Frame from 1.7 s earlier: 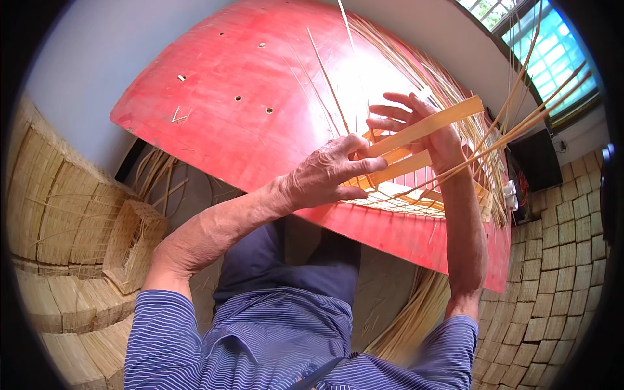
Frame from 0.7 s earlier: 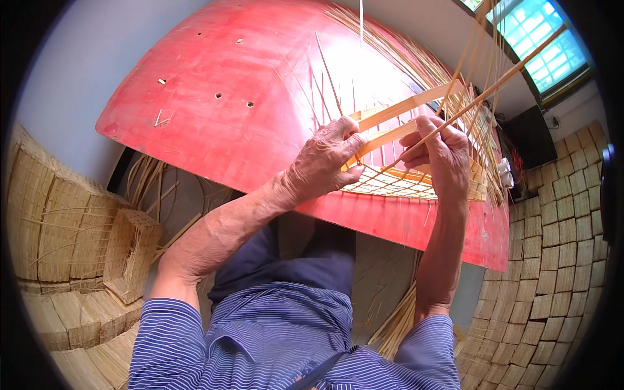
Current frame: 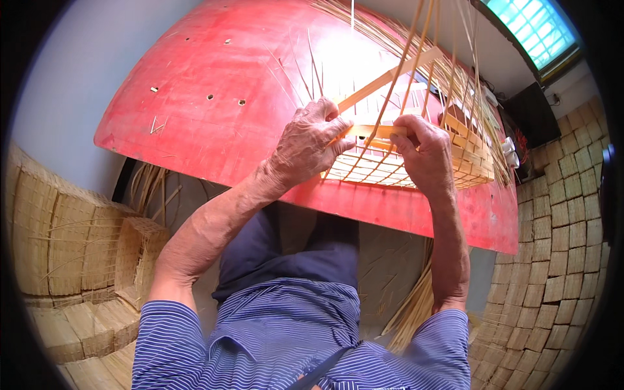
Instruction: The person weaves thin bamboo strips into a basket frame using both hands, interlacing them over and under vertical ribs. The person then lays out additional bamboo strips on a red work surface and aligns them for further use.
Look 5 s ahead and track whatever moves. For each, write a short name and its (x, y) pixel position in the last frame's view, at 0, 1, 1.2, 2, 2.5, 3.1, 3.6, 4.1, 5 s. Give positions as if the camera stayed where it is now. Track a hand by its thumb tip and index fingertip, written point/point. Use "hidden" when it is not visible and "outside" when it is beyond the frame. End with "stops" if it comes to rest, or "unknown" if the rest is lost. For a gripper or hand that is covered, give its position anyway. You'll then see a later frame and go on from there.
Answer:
woven bamboo basket frame: (400, 156) (401, 154) (398, 157) (396, 163) (397, 160) (397, 161) (401, 157) (414, 160) (424, 159)
wide flat bamboo strip: (375, 131) (388, 131) (385, 130) (375, 137) (373, 139) (373, 140) (372, 142) (391, 137) (397, 151)
left hand: (351, 146)/(348, 124) (365, 130)/(364, 126) (369, 129)/(366, 125) (366, 131)/(369, 130) (367, 131)/(369, 131) (366, 135)/(372, 127) (362, 122)/(373, 108) (383, 138)/(366, 122) (365, 133)/(355, 121)
right hand: (395, 136)/(399, 129) (380, 148)/(386, 151) (385, 147)/(390, 149) (391, 133)/(391, 140) (384, 135)/(394, 146) (385, 131)/(384, 133) (377, 138)/(386, 143) (375, 151)/(383, 151) (368, 148)/(378, 150)

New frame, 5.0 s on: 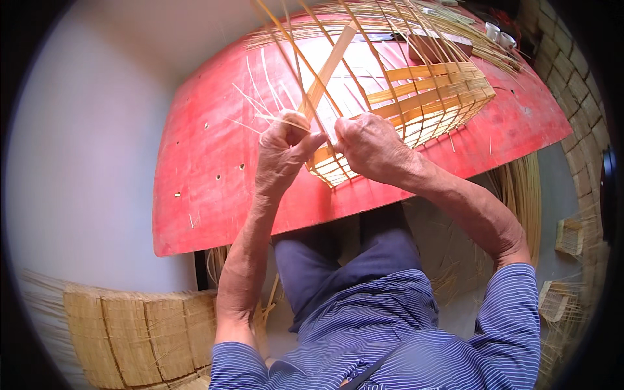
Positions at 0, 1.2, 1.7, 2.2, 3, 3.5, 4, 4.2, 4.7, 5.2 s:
woven bamboo basket frame: (395, 117) (382, 127) (386, 124) (392, 123) (395, 123) (398, 115) (394, 117) (390, 122) (368, 145) (357, 150)
wide flat bamboo strip: (327, 144) (322, 146) (322, 146) (347, 141) (353, 135) (381, 122) stops
left hand: (322, 136)/(308, 133) (330, 113)/(328, 122) (337, 114)/(331, 115) (335, 117)/(326, 122) (342, 129)/(330, 127) (361, 119)/(364, 99) (366, 128)/(366, 105) (351, 129)/(356, 102) (299, 196)/(295, 150) (302, 190)/(299, 152)
right hand: (338, 145)/(350, 140) (349, 93)/(346, 107) (386, 139)/(378, 130) (389, 135)/(362, 125) (383, 130)/(354, 128) (377, 136)/(354, 134) (371, 133)/(347, 133) (371, 141)/(349, 135) (343, 182)/(335, 151) (386, 152)/(361, 106)

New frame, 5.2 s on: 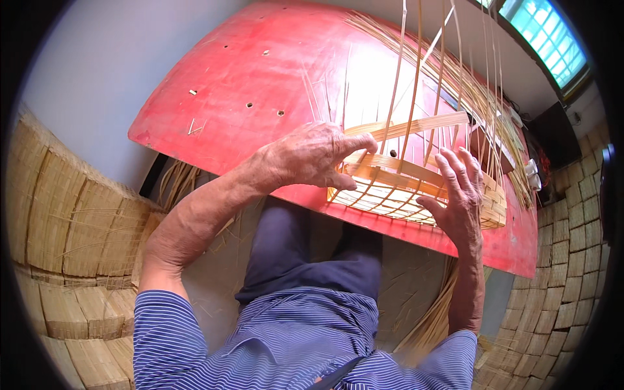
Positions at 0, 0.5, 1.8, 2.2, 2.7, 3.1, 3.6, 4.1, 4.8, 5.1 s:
woven bamboo basket frame: (414, 183) (418, 187) (421, 193) (420, 197) (427, 194) (430, 193) (426, 196) (435, 196) (429, 191) (417, 192)
wide flat bamboo strip: (409, 127) (409, 127) (409, 127) (409, 127) (420, 145) (424, 140) (435, 104) (453, 142) (444, 132) (444, 135)
left hand: (347, 180)/(370, 149) (345, 180)/(360, 152) (357, 182)/(391, 156) (358, 190)/(389, 168) (384, 159)/(398, 135) (412, 132)/(426, 131) (432, 120)/(409, 129) (412, 148)/(415, 144) (402, 140)/(411, 141) (414, 140)/(419, 141)
right hand: (425, 199)/(441, 156) (414, 201)/(426, 164) (378, 191)/(388, 166) (378, 197)/(389, 174) (379, 196)/(389, 179) (378, 197)/(389, 179) (378, 194)/(391, 175) (388, 196)/(398, 179) (447, 132)/(438, 135) (456, 145)/(449, 144)

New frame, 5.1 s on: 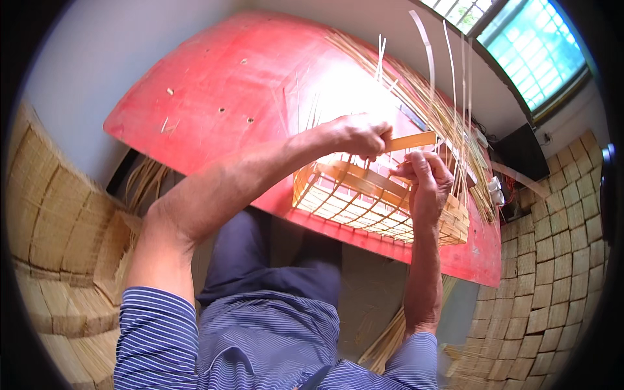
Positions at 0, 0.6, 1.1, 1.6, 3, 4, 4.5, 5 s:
wide flat bamboo strip: (405, 142) (406, 150) (411, 161) (408, 172) (409, 183) (342, 180) stops
left hand: (376, 149)/(381, 151) (379, 145)/(382, 145) (381, 199)/(403, 153) (383, 200)/(396, 164) (395, 195)/(409, 176) (406, 147)/(404, 153) (356, 113)/(358, 101) (326, 186)/(342, 150)
right hand: (416, 153)/(409, 153) (400, 178)/(403, 180) (423, 178)/(419, 180) (436, 179)/(429, 182) (415, 177)/(411, 178) (400, 172)/(395, 174) (401, 178)/(406, 172) (352, 203)/(370, 162)

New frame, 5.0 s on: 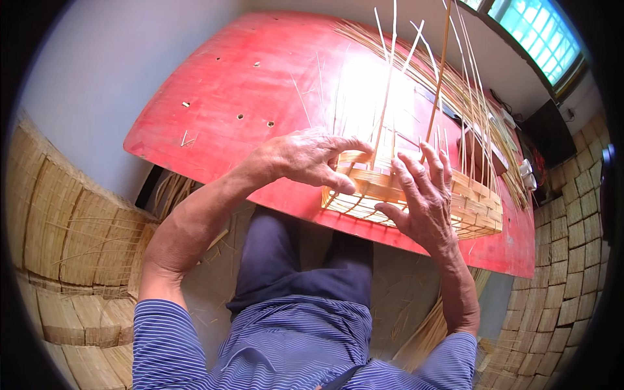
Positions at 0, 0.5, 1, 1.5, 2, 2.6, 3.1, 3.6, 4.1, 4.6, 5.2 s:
woven bamboo basket frame: (409, 193) (404, 194) (398, 191) (396, 192) (404, 194) (404, 199) (409, 197) stops
narrow flat bamboo strip: hidden (391, 154) (385, 155) (387, 159) (395, 162) (385, 165) (384, 162) hidden hidden hidden hidden
left hand: (352, 190)/(367, 149) (337, 157)/(335, 138) (339, 168)/(335, 171) (342, 163)/(328, 173) (366, 175)/(336, 174) (356, 176)/(339, 174) (358, 157)/(344, 150) (351, 162)/(344, 156) (339, 185)/(352, 163) (340, 183)/(342, 164) (353, 139)/(359, 124)
right hand: (381, 205)/(397, 161) (381, 208)/(393, 170) (378, 210)/(393, 173) (377, 212)/(392, 176) (378, 213)/(392, 175) (381, 217)/(389, 178) (377, 212)/(391, 175) (375, 216)/(392, 180) stops

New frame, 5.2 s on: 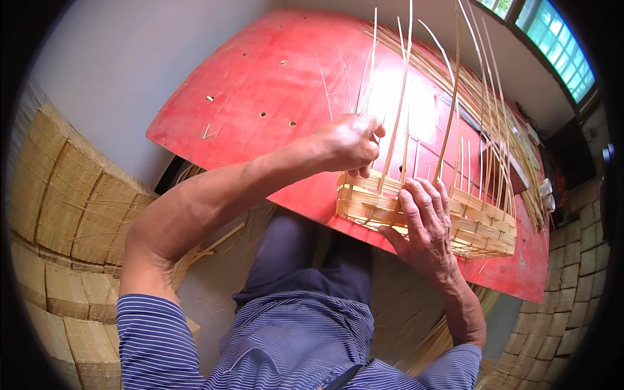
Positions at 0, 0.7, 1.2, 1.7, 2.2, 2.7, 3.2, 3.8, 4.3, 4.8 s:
woven bamboo basket frame: (425, 214) (425, 216) (427, 221) (434, 226) (444, 227) (438, 227) (443, 224) (422, 201) (422, 203) (430, 205)
narrow flat bamboo strip: hidden (371, 185) (417, 188) (405, 152) (419, 126) (439, 152) (430, 168) (412, 163) (414, 164) (440, 173)
left hand: (371, 147)/(379, 132) (376, 176)/(383, 174) (400, 189)/(388, 189) (394, 168)/(386, 177) (386, 166)/(384, 171) (401, 171)/(399, 170) (374, 226)/(396, 164) (389, 137)/(376, 136) (390, 136)/(373, 133) (429, 177)/(433, 163)
right hand: (386, 225)/(405, 192) (401, 114)/(412, 118) (406, 116)/(403, 120) (423, 135)/(417, 135) (441, 133)/(436, 143) (465, 144)/(450, 145) (458, 163)/(461, 153) (445, 178)/(450, 170) (446, 180)/(450, 172) (452, 176)/(455, 170)

